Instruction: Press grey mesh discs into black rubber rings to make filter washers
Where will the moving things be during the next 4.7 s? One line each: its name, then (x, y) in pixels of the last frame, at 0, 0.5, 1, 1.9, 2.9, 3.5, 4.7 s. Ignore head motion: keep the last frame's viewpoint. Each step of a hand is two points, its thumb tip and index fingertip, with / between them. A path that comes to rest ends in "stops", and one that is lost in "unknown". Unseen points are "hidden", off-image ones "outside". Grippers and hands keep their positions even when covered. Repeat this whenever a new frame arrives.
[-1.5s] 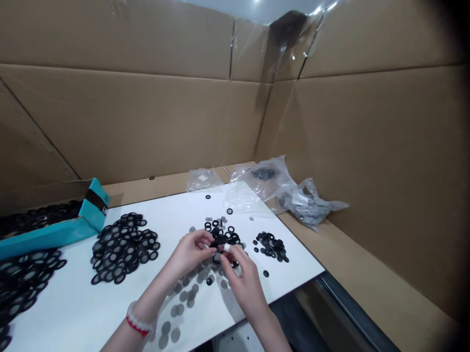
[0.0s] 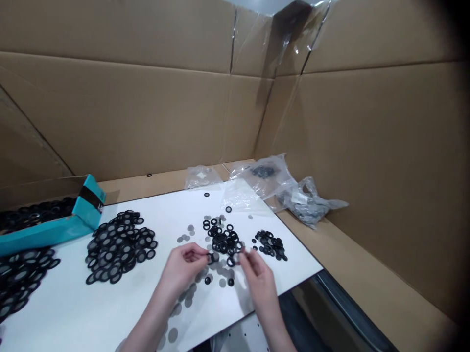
black rubber ring: (210, 259) (187, 267) (201, 266) (184, 274) (191, 297) (189, 300) outside
left hand: (208, 257)/(205, 256) (186, 264)/(184, 262) (199, 268)/(200, 258) (183, 270)/(177, 269) (191, 296)/(180, 294) (190, 296)/(188, 289) outside
right hand: (241, 254)/(240, 256) (270, 242)/(268, 243) (207, 264)/(206, 262) (189, 277)/(192, 282) (197, 289)/(192, 286) (198, 294)/(195, 296) outside

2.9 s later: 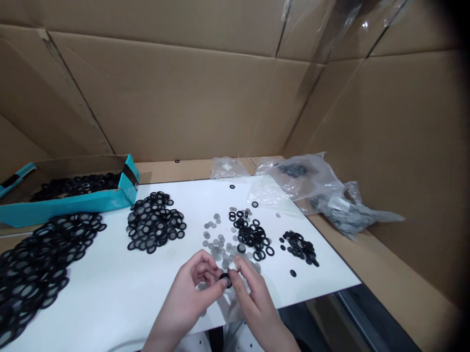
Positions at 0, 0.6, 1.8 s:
black rubber ring: (225, 280) (223, 281) outside
left hand: (226, 279)/(216, 274) (227, 279)/(222, 271) outside
right hand: (231, 274)/(224, 270) (231, 278)/(227, 279) outside

